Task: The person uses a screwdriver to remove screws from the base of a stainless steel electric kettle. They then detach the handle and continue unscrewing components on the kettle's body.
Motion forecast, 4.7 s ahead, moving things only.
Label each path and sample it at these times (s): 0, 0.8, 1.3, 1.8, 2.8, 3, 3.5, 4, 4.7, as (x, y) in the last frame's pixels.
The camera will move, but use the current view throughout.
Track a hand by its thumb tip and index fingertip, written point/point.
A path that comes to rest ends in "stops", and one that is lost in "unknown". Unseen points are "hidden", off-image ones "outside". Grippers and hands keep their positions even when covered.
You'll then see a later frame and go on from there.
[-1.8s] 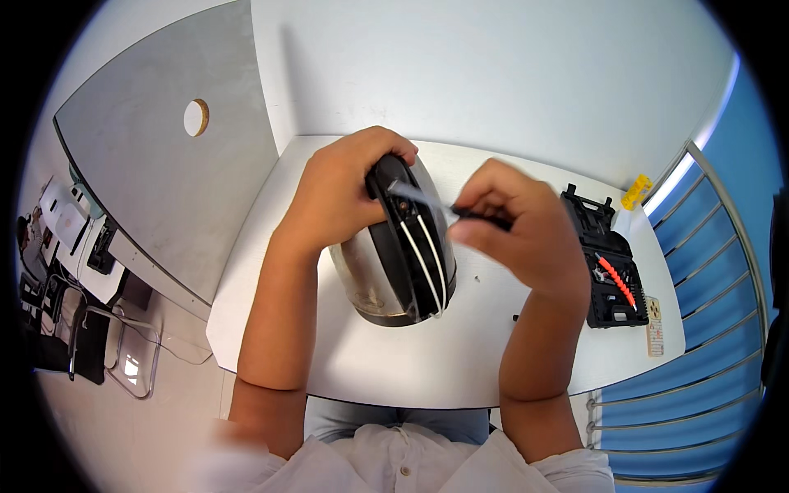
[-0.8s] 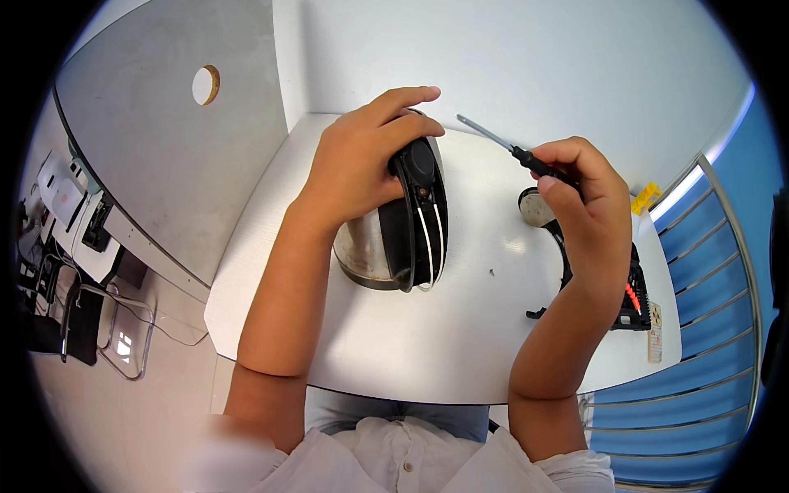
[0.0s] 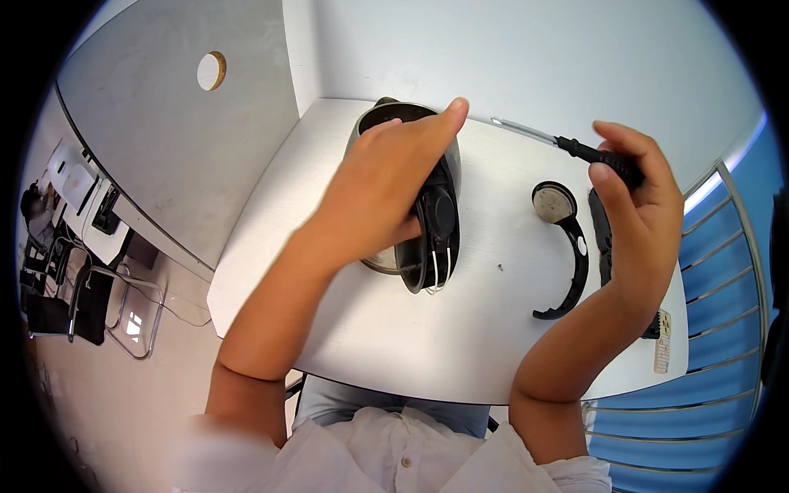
black-handled screwdriver: (574, 148) (515, 257) (513, 255) (523, 246) (510, 242) (509, 243) (506, 246) (510, 243) (498, 245)
left hand: (429, 213)/(462, 106) (404, 209)/(489, 150) (436, 208)/(459, 189) (440, 198)/(467, 174) stops
right hand: (594, 162)/(601, 138) (494, 260)/(534, 247) (493, 257)/(539, 232) (514, 250)/(559, 234) (504, 247)/(545, 226) (498, 253)/(539, 224) (502, 255)/(530, 233) (519, 265)/(541, 222) (514, 281)/(547, 218)

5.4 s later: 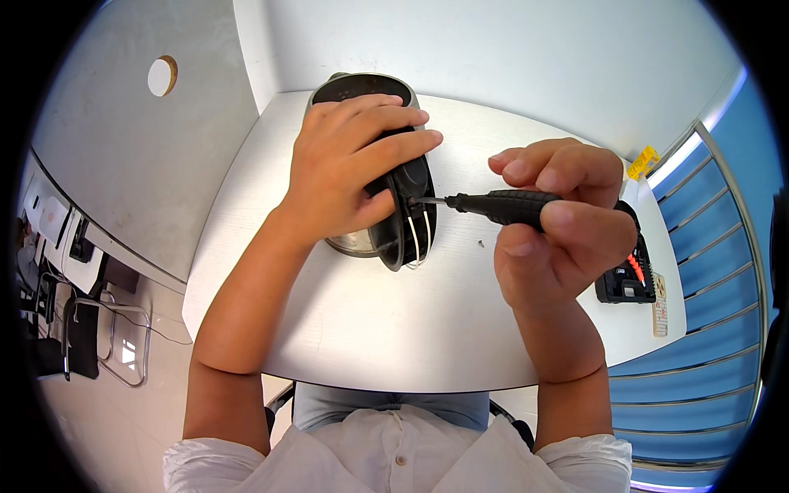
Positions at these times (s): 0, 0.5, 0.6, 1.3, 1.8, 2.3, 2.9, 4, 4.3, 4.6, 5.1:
black-handled screwdriver: (487, 205) (483, 212) (490, 215) (455, 231) (487, 203) (500, 207) (501, 208) (496, 199) (491, 192) (492, 185) (486, 188)
left hand: (396, 175)/(430, 138) (396, 172)/(425, 139) (405, 169)/(424, 138) (404, 176)/(428, 142) (403, 172)/(426, 139) (404, 173)/(425, 139) (390, 171)/(421, 136) (382, 172)/(424, 134) stops
right hand: (478, 247)/(526, 219) (524, 254)/(518, 231) (516, 264)/(505, 242) (540, 294)/(473, 196) (588, 244)/(528, 170) (598, 224)/(542, 166) (601, 219)/(514, 172) (597, 192)/(496, 173) (591, 208)/(509, 153) (581, 186)/(493, 160) (591, 202)/(503, 155)

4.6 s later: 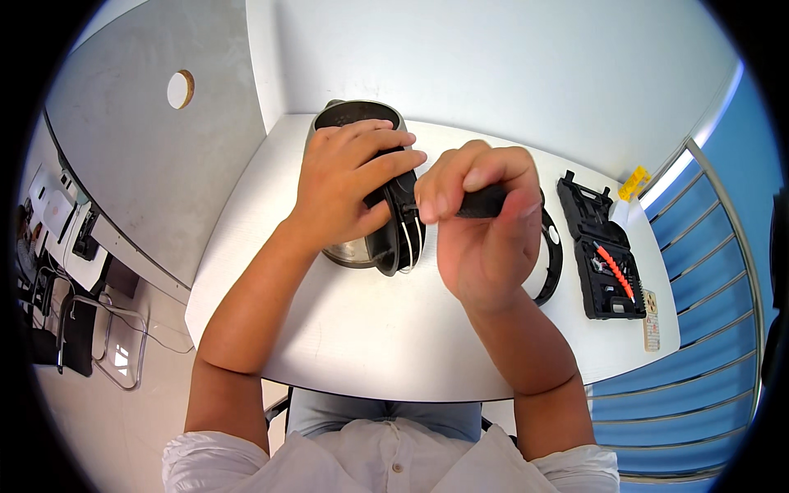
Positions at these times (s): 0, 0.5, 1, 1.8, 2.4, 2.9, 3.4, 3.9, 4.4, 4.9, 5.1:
right hand: (540, 202)/(469, 183) (550, 215)/(479, 179) (548, 208)/(475, 177) (549, 196)/(472, 176) (555, 191)/(468, 192) (549, 195)/(461, 183) (563, 182)/(486, 163) (551, 200)/(470, 178) (570, 188)/(480, 176) (560, 194)/(478, 162) (569, 189)/(479, 170)

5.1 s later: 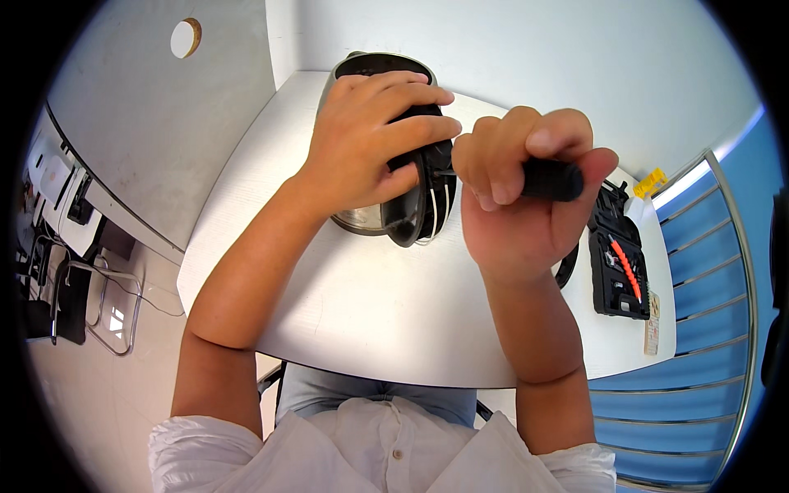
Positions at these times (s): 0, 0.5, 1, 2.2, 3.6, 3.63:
black-handled screwdriver: (528, 179) (521, 174) (515, 165) (500, 166) (522, 167) (519, 166)
right hand: (629, 178)/(538, 140) (528, 180)/(550, 170) (524, 175)/(544, 149) (505, 189)/(528, 153) (523, 168)/(535, 148) (527, 173)/(536, 155)

